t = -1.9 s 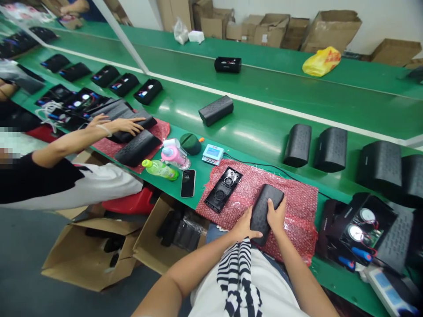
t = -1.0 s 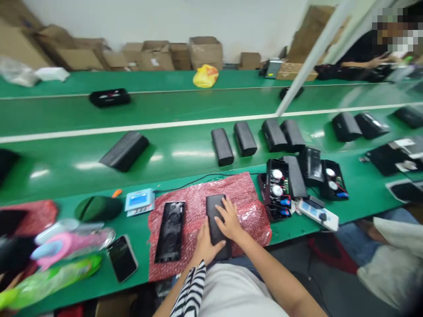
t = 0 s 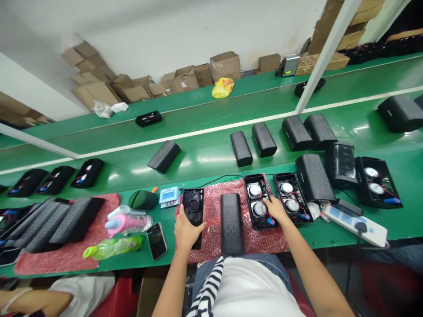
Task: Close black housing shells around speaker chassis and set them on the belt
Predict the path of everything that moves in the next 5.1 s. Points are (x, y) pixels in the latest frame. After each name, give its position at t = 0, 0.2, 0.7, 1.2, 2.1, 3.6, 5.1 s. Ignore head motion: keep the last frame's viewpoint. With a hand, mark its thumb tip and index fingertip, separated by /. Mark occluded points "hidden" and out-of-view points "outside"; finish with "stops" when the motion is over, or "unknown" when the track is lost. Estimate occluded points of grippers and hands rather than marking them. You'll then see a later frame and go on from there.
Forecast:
black speaker with housing shell: (231, 224) (231, 224) (231, 224) (225, 226) (216, 228) stops
black housing shell: (193, 214) (204, 215) (254, 236) (257, 199) stops
left hand: (203, 221)/(180, 206) (209, 227)/(192, 205) (237, 232)/(251, 230) (240, 230)/(230, 208) stops
right hand: (264, 198)/(263, 200) (262, 199)/(261, 200) (252, 230)/(245, 235) (252, 210)/(269, 193) (249, 209)/(264, 194) (249, 208)/(265, 194) (253, 198)/(261, 187)

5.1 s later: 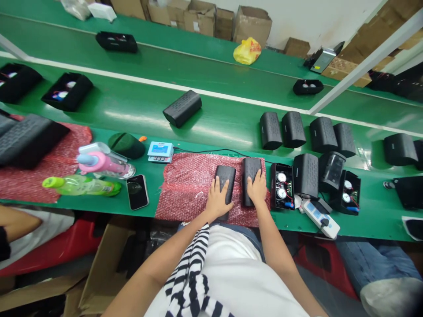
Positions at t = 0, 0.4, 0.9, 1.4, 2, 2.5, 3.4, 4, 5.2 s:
black speaker with housing shell: (224, 190) (205, 190) (206, 191) (214, 199) stops
black housing shell: (252, 180) (248, 182) (233, 190) (237, 203) (237, 203) (237, 204) (237, 203) (236, 203) hidden
left hand: (231, 203)/(227, 181) (203, 195)/(200, 177) (206, 194)/(203, 181) (214, 203)/(210, 190) stops
right hand: (250, 179)/(260, 171) (246, 182)/(251, 179) (226, 193)/(245, 178) (238, 208)/(243, 191) (239, 207)/(241, 194) stops

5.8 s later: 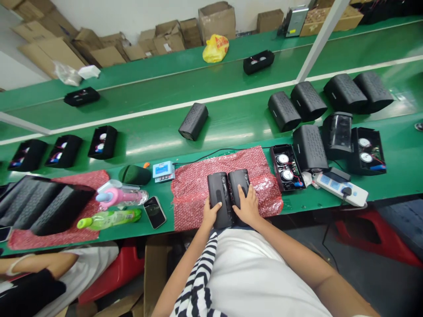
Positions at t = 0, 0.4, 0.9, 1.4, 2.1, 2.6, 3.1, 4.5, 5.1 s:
black speaker with housing shell: (219, 200) (220, 198) (220, 198) (208, 203) hidden hidden (198, 196) (209, 200) (222, 201)
black housing shell: (241, 194) (244, 195) (244, 196) (252, 196) hidden hidden (248, 188) (242, 194) (245, 196)
left hand: (220, 203)/(214, 192) (224, 199)/(210, 188) (231, 203)/(209, 189) (208, 203)/(198, 194) unknown
right hand: (236, 206)/(240, 186) (240, 205)/(245, 184) (240, 205)/(245, 185) (252, 199)/(261, 181) unknown

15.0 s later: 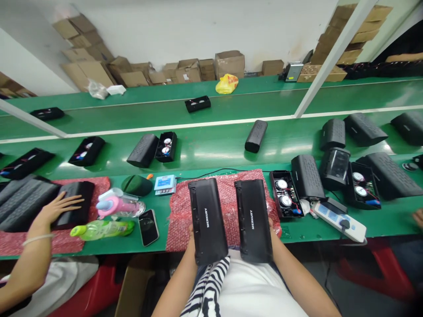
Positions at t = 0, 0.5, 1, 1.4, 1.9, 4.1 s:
black speaker with housing shell: hidden hidden (191, 180) (188, 146) (205, 136) (217, 140)
black housing shell: hidden (240, 167) (228, 140) (234, 138) stops
open speaker chassis with two drivers: (167, 147) (167, 147) (167, 147) (167, 147) (167, 147) (200, 203)

